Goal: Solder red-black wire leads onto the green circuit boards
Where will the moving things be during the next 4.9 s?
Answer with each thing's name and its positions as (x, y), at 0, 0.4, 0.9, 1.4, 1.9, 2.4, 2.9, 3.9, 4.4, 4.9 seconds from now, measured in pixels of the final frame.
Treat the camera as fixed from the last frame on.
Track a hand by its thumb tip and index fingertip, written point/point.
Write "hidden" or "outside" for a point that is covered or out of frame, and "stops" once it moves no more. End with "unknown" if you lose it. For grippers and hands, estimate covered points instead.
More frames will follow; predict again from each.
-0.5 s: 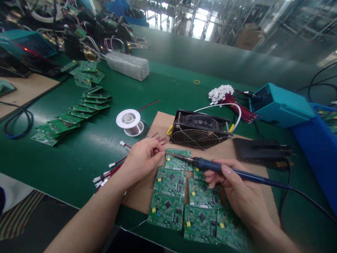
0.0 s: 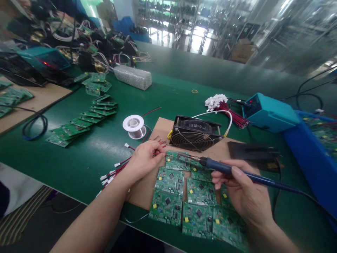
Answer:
blue soldering iron: (227, 169) (272, 194) (268, 196) (272, 196) (266, 194) (263, 195) (253, 195) (217, 186) (210, 187) (210, 187)
red-black wire lead: hidden hidden (130, 155) (95, 197) (131, 170) (134, 173) (139, 179) (148, 169) stops
left hand: (162, 153)/(161, 156) (147, 145)/(151, 146) (117, 161)/(117, 164) (66, 213)/(66, 215) (136, 170)/(136, 170) (138, 174)/(141, 174) (142, 175)/(145, 180) (155, 168)/(153, 171) stops
right hand: (231, 166)/(223, 164) (283, 192)/(263, 181) (277, 194)/(263, 185) (280, 192)/(266, 184) (269, 190)/(258, 182) (268, 191)/(256, 185) (256, 190)/(247, 184) (218, 183)/(212, 181) (211, 183)/(205, 181) (210, 184)/(204, 181)

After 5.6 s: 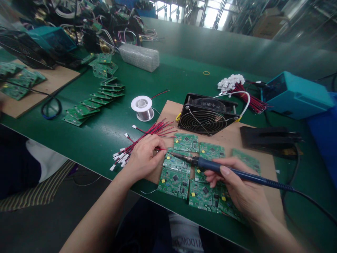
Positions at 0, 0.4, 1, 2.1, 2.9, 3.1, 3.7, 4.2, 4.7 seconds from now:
blue soldering iron: (220, 168) (224, 167) (220, 167) (231, 165) (228, 167) (226, 167) (223, 167) (220, 169) (226, 167)
right hand: (219, 166)/(214, 163) (224, 163)/(218, 161) (220, 163)/(214, 162) (233, 161)/(226, 160) (228, 163)/(220, 160) (227, 163)/(220, 161) (222, 164)/(216, 163) (220, 167)/(213, 164) (226, 164)/(219, 163)

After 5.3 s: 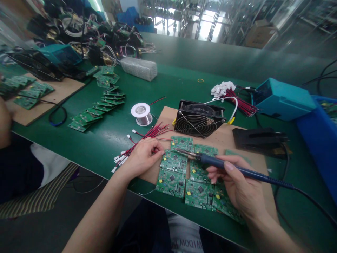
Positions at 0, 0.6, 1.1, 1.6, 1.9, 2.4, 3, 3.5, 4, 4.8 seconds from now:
blue soldering iron: (223, 164) (230, 167) (233, 169) (245, 167) (243, 167) (242, 166) (233, 174) (220, 192) (215, 192) (212, 192)
red-black wire lead: hidden hidden (136, 144) (141, 156) (144, 164) (147, 168) (150, 174) (148, 174) stops
left hand: (162, 150)/(160, 154) (124, 148)/(124, 149) (121, 148)/(120, 145) unknown
right hand: (223, 160)/(218, 159) (233, 164)/(226, 161) (235, 165)/(227, 162) (249, 164)/(240, 158) (247, 164)/(237, 159) (242, 162)/(235, 159) (234, 169)/(226, 167) (220, 186)/(214, 186) (215, 187)/(210, 186) (212, 188)/(206, 187)

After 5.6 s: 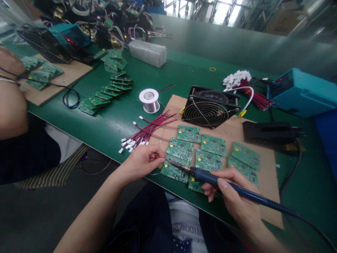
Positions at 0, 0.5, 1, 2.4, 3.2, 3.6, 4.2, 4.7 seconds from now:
blue soldering iron: (217, 181) (224, 180) (220, 182) (224, 180) (226, 180) (222, 182) (219, 181) (219, 182)
right hand: (217, 178)/(212, 177) (224, 174)/(219, 174) (220, 177)/(215, 176) (224, 176)/(218, 174) (226, 176)/(221, 174) (221, 176)/(217, 174) (219, 174)/(214, 174) (218, 175)/(212, 175)

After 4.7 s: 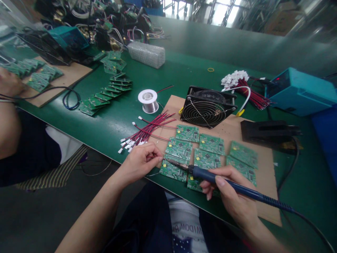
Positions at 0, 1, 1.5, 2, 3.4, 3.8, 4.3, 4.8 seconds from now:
blue soldering iron: (216, 180) (218, 179) (254, 179) (301, 174) (212, 187) (210, 185) (220, 180) (220, 182)
left hand: (160, 156)/(159, 161) (160, 156)/(159, 161) (160, 156)/(159, 161) (161, 156)/(161, 160) (148, 164)/(148, 172) (148, 165)/(148, 172) (152, 159)/(155, 158) (161, 155)/(159, 161)
right hand: (215, 173)/(210, 174) (219, 176)/(213, 174) (255, 172)/(248, 171) (305, 173)/(291, 167) (212, 182)/(208, 181) (210, 181)/(204, 180) (219, 176)/(214, 176) (219, 177)/(214, 177)

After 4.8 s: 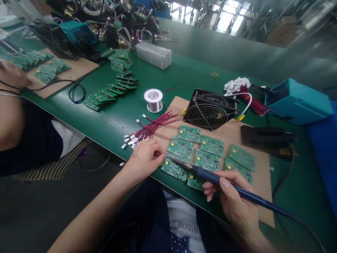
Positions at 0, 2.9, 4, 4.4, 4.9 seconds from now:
blue soldering iron: (220, 181) outside (303, 173) (301, 171) (284, 151)
red-black wire lead: hidden (158, 145) (164, 138) (168, 139) (173, 134)
left hand: (163, 153)/(161, 158) (144, 146)/(145, 144) (198, 149)/(194, 150) (201, 145)/(194, 149) (200, 130)/(197, 138)
right hand: (218, 177)/(214, 176) outside (310, 169)/(297, 170) (306, 166)/(295, 168) (288, 144)/(279, 150)

